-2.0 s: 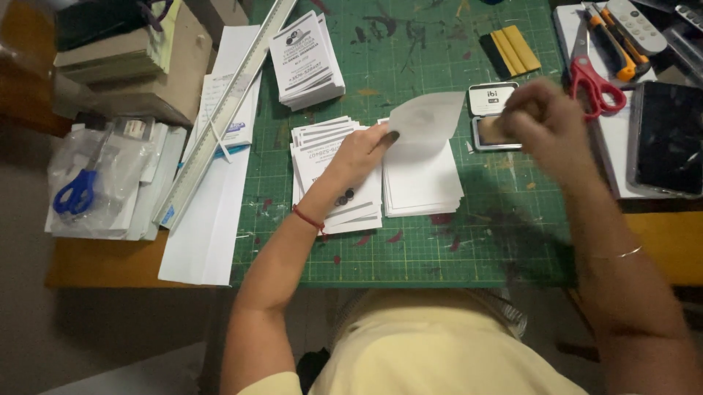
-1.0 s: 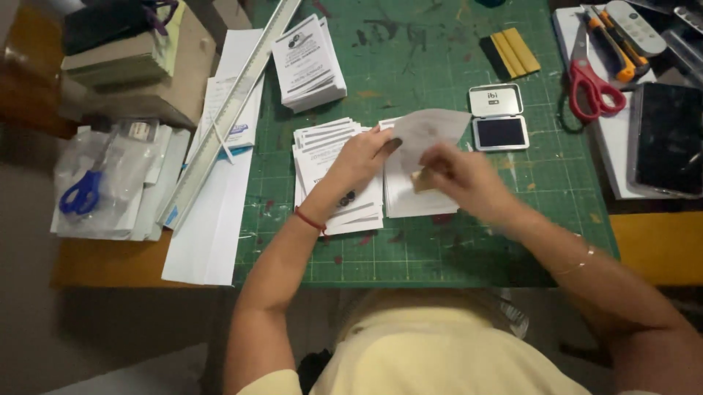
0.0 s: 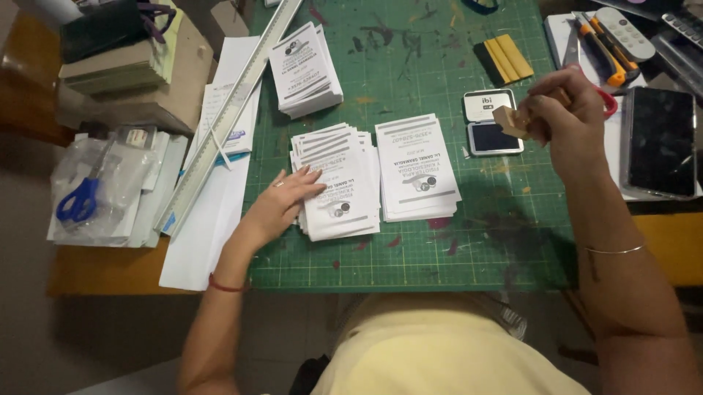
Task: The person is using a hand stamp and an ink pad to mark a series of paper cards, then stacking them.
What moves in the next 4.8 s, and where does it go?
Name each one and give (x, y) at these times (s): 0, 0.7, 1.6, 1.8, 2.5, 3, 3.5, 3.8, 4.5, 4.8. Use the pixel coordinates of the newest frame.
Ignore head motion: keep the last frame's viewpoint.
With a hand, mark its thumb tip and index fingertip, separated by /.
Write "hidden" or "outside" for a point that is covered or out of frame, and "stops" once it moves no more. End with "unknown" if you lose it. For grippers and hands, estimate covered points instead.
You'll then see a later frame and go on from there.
wooden hand stamp: (510, 120) (512, 117) (491, 125) (491, 130) (481, 175) (413, 188) (464, 154) (509, 119) (494, 129) (493, 128)
folded white printed card: (416, 167) (416, 167) (416, 167) (419, 167) (416, 165) (411, 157) (417, 160) (423, 153) (342, 183) (354, 196)
left hand: (301, 202)/(324, 185) outside/(592, 359) (404, 200)/(413, 150) (404, 194)/(413, 150) (397, 147)/(402, 145) (401, 145)/(399, 136) (397, 140)/(397, 128) (391, 122)/(394, 110) (320, 208)/(330, 192) (385, 207)/(394, 156)
right hand: (532, 98)/(535, 94) (534, 92)/(537, 91) (498, 114)/(502, 107) (496, 120)/(494, 113) (482, 157)/(474, 156) (417, 183)/(414, 169) (478, 138)/(469, 129) (533, 100)/(534, 94) (512, 111)/(511, 106) (512, 110)/(507, 108)

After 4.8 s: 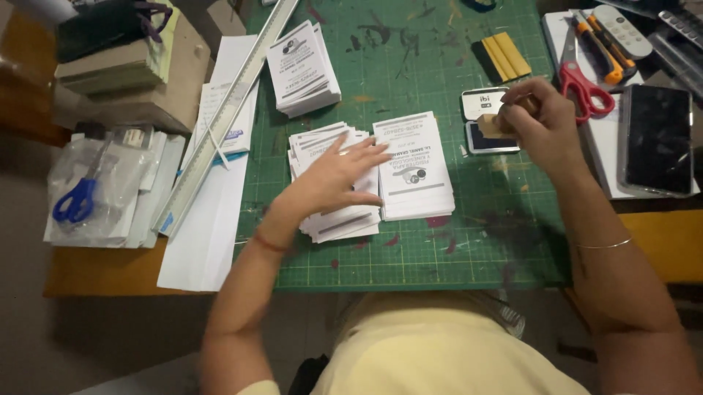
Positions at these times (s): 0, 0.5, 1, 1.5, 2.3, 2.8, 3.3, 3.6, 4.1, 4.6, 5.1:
wooden hand stamp: (492, 125) (493, 126) (493, 128) (486, 132) (484, 127) (414, 179) (409, 183) (460, 153) (513, 109) (495, 120) (487, 129)
folded white printed card: (414, 162) (416, 161) (418, 159) (418, 163) (415, 153) (412, 146) (413, 146) (413, 156) (354, 105) (338, 194) (345, 211)
left hand: (384, 205)/(393, 154) (404, 206)/(413, 156) (407, 196)/(414, 156) (393, 147)/(394, 145) (380, 142)/(384, 137) (383, 142)/(381, 144) (383, 146)/(385, 141) (383, 140)/(388, 135) (294, 104)/(291, 126) (303, 210)/(323, 201) (402, 207)/(412, 151)
right hand: (511, 108)/(506, 105) (497, 116)/(491, 104) (500, 117)/(495, 105) (491, 123)/(489, 113) (491, 119)/(487, 109) (422, 172)/(409, 164) (414, 178)/(413, 164) (482, 140)/(472, 125) (544, 93)/(542, 84) (513, 103)/(513, 97) (494, 119)/(488, 108)

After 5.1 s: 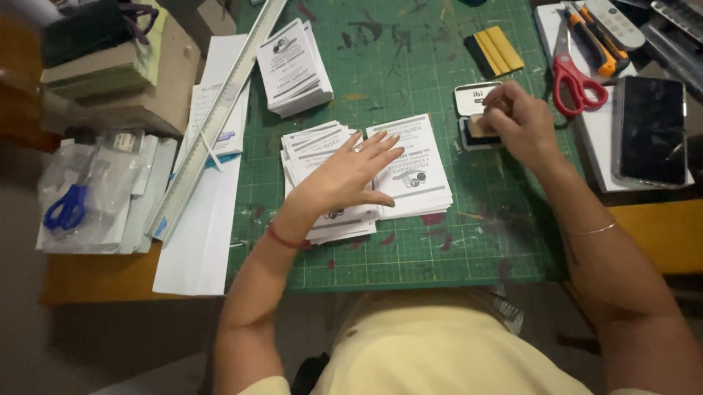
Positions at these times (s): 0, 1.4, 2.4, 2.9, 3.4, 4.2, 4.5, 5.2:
wooden hand stamp: (480, 126) (479, 142) (448, 149) (435, 165) (412, 179) (470, 136) (500, 110) (484, 123)
folded white printed card: (412, 165) (413, 166) (411, 169) (407, 166) (401, 162) (409, 165) (401, 141) (324, 193)
left hand: (397, 206)/(405, 150) (398, 173)/(406, 154) (401, 221)/(414, 152) (383, 146)/(397, 135) (387, 146)/(393, 136) (386, 150)/(393, 135) (343, 114)/(362, 110) (283, 202)/(322, 179)
right hand: (486, 116)/(480, 105) (485, 129)/(481, 119) (458, 136)/(453, 129) (442, 154)/(438, 138) (425, 171)/(420, 160) (495, 128)/(495, 116) (529, 92)/(534, 85) (490, 113)/(488, 99)

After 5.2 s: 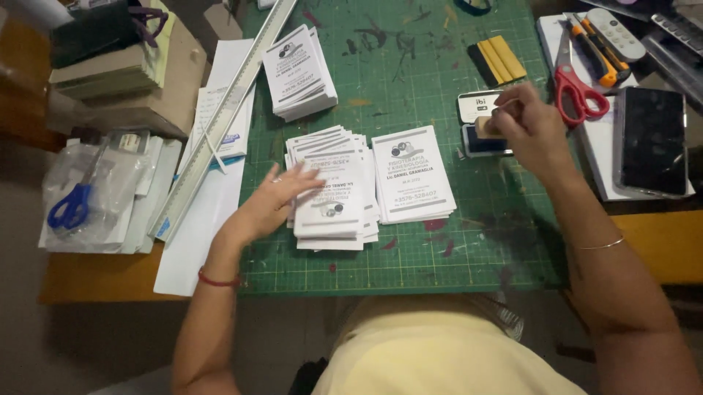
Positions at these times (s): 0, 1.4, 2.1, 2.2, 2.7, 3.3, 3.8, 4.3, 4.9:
wooden hand stamp: (488, 127) (486, 133) (485, 131) (485, 131) (485, 130) (480, 132) (481, 129) (474, 136) (408, 191)
folded white printed card: (412, 173) (412, 173) (412, 173) (412, 173) (415, 174) (414, 167) (413, 162) (409, 160) (404, 154)
left hand: (286, 204)/(325, 181) (434, 227)/(450, 165) (438, 255)/(472, 185) (408, 227)/(432, 161) (405, 216)/(423, 164) (402, 171)/(412, 136) (396, 163)/(404, 132) (395, 155)/(398, 130) (395, 153)/(398, 130)
right hand: (494, 118)/(492, 104) (492, 125)/(490, 111) (489, 123)/(488, 111) (488, 124)/(487, 111) (491, 123)/(488, 111) (486, 122)/(484, 110) (488, 123)/(484, 112) (479, 129)/(474, 116) (414, 186)/(406, 172)

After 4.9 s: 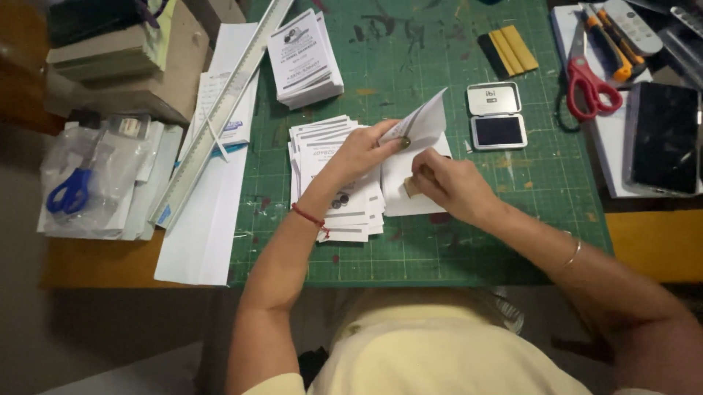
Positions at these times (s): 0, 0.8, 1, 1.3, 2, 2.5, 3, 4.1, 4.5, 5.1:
wooden hand stamp: (414, 185) (543, 129) (534, 131) (519, 132) (509, 138) (506, 141) stops
folded white printed card: (415, 147) (418, 117) (378, 112) (329, 183) (350, 193) stops
left hand: (403, 146)/(406, 123) (374, 105)/(383, 106) (320, 100)/(325, 91) (292, 188)/(325, 160) (288, 171)/(282, 129) (380, 160)/(334, 102) (369, 151)/(337, 100) (374, 167)/(344, 115) (372, 208)/(321, 146) (373, 201)/(343, 147)
right hand: (420, 181)/(413, 166) (570, 95)/(578, 111) (557, 106)/(566, 106) (540, 108)/(546, 104) (528, 114)/(530, 108) (525, 115)/(526, 111) stops

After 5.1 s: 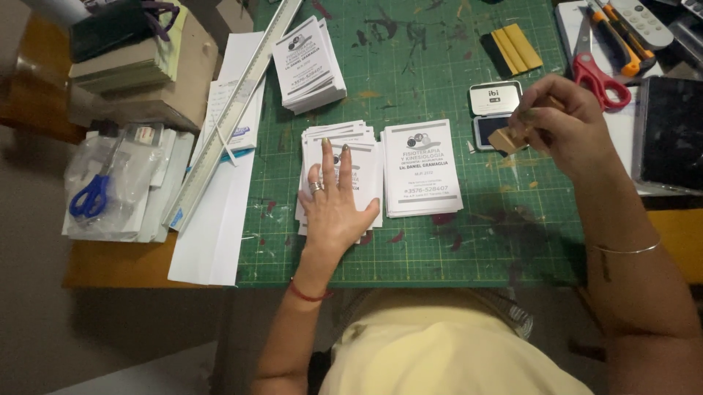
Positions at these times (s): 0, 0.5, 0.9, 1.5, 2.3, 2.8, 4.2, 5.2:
wooden hand stamp: (504, 139) (505, 138) (505, 139) (505, 140) (501, 142) (499, 142) (499, 122) (415, 178)
folded white printed card: (422, 167) (422, 167) (422, 167) (422, 167) (424, 155) (425, 156) (425, 155) (418, 146)
left hand: (376, 202)/(345, 148) (389, 224)/(351, 155) (385, 221)/(355, 157) (403, 215)/(427, 167) (419, 196)/(425, 139) (421, 195)/(427, 142) (411, 143)/(418, 130) (402, 144)/(411, 118)
right hand: (523, 113)/(525, 110) (522, 113)/(524, 109) (523, 113)/(524, 109) (522, 114)/(522, 110) (517, 117)/(516, 111) (517, 115)/(514, 112) (505, 114)/(502, 101) (424, 170)/(418, 160)

